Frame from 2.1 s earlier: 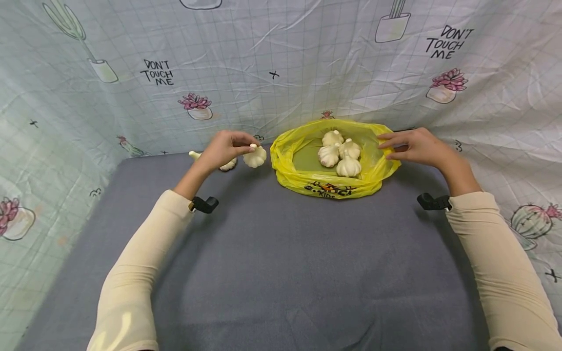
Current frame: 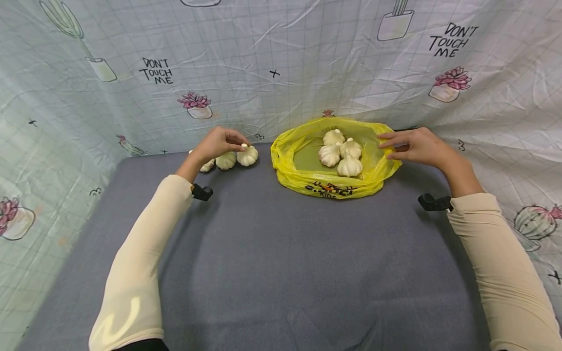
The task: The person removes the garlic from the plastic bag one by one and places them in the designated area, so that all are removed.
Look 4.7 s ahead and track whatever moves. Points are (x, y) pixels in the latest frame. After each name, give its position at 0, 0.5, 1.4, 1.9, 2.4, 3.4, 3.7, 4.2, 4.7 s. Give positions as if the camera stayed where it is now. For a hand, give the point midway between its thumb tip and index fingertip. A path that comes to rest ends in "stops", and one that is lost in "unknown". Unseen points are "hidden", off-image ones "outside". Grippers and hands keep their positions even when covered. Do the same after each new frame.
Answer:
left hand: (245, 147) (245, 147) (240, 146) (248, 141) (270, 140) (327, 145) (336, 140) (339, 144) (342, 150)

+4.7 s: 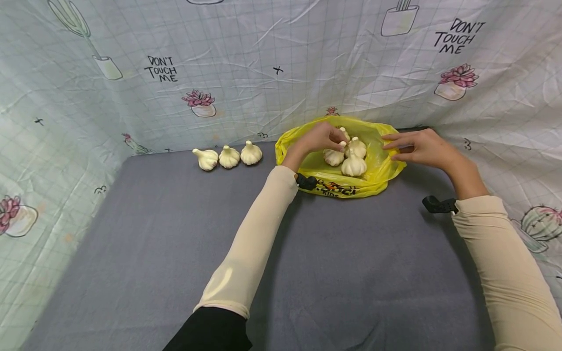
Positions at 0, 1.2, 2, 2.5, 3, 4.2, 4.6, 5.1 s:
white garlic bulb: (335, 155) (329, 154) (319, 154) (299, 165) (271, 167) (230, 173) (215, 175) (211, 178)
left hand: (346, 148) (342, 146) (332, 147) (312, 156) (281, 157) (235, 163) (219, 165) (214, 168)

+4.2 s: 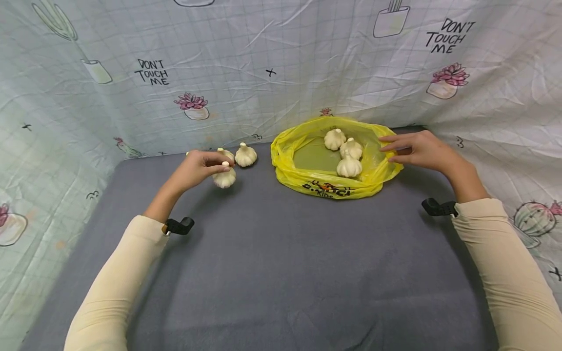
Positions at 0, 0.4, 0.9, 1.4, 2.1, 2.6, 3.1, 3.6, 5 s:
white garlic bulb: (224, 176) (209, 178) (205, 181) (198, 181) (190, 182) (194, 182) stops
left hand: (230, 166) (213, 168) (208, 171) (201, 170) (188, 172) (190, 172) (191, 171) (201, 161) (327, 146)

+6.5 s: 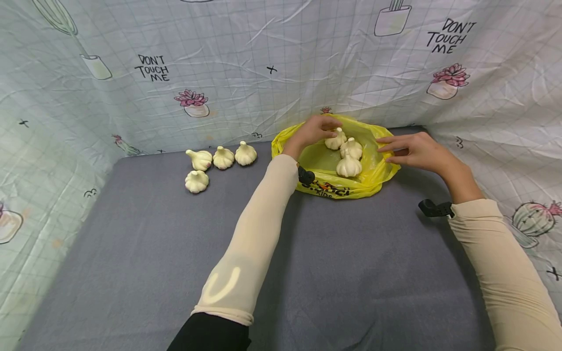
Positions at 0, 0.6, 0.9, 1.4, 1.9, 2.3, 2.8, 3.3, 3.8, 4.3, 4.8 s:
white garlic bulb: (335, 139) (333, 141) (332, 142) (331, 144) (331, 144) (330, 144) (324, 142) (318, 147) (311, 155) (301, 161) (289, 164)
left hand: (339, 130) (339, 131) (338, 134) (339, 133) (339, 134) (337, 133) (329, 132) (324, 137) (315, 145) (305, 153) (292, 156)

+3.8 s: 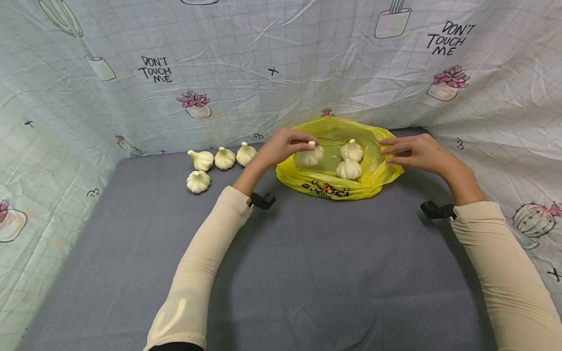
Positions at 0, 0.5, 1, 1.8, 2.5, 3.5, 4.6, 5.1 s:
white garlic bulb: (312, 155) (302, 161) (290, 165) (262, 162) (249, 162) (227, 169) (219, 175) (220, 175)
left hand: (316, 145) (306, 153) (293, 156) (265, 154) (251, 154) (227, 159) (215, 166) (216, 167)

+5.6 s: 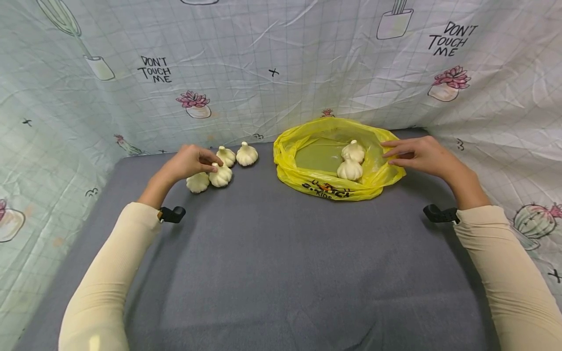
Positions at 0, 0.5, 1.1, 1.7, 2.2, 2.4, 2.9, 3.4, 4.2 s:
left hand: (217, 168) (226, 159) (262, 156) (309, 151) (334, 153) (342, 151) (353, 156) (352, 158) (361, 166)

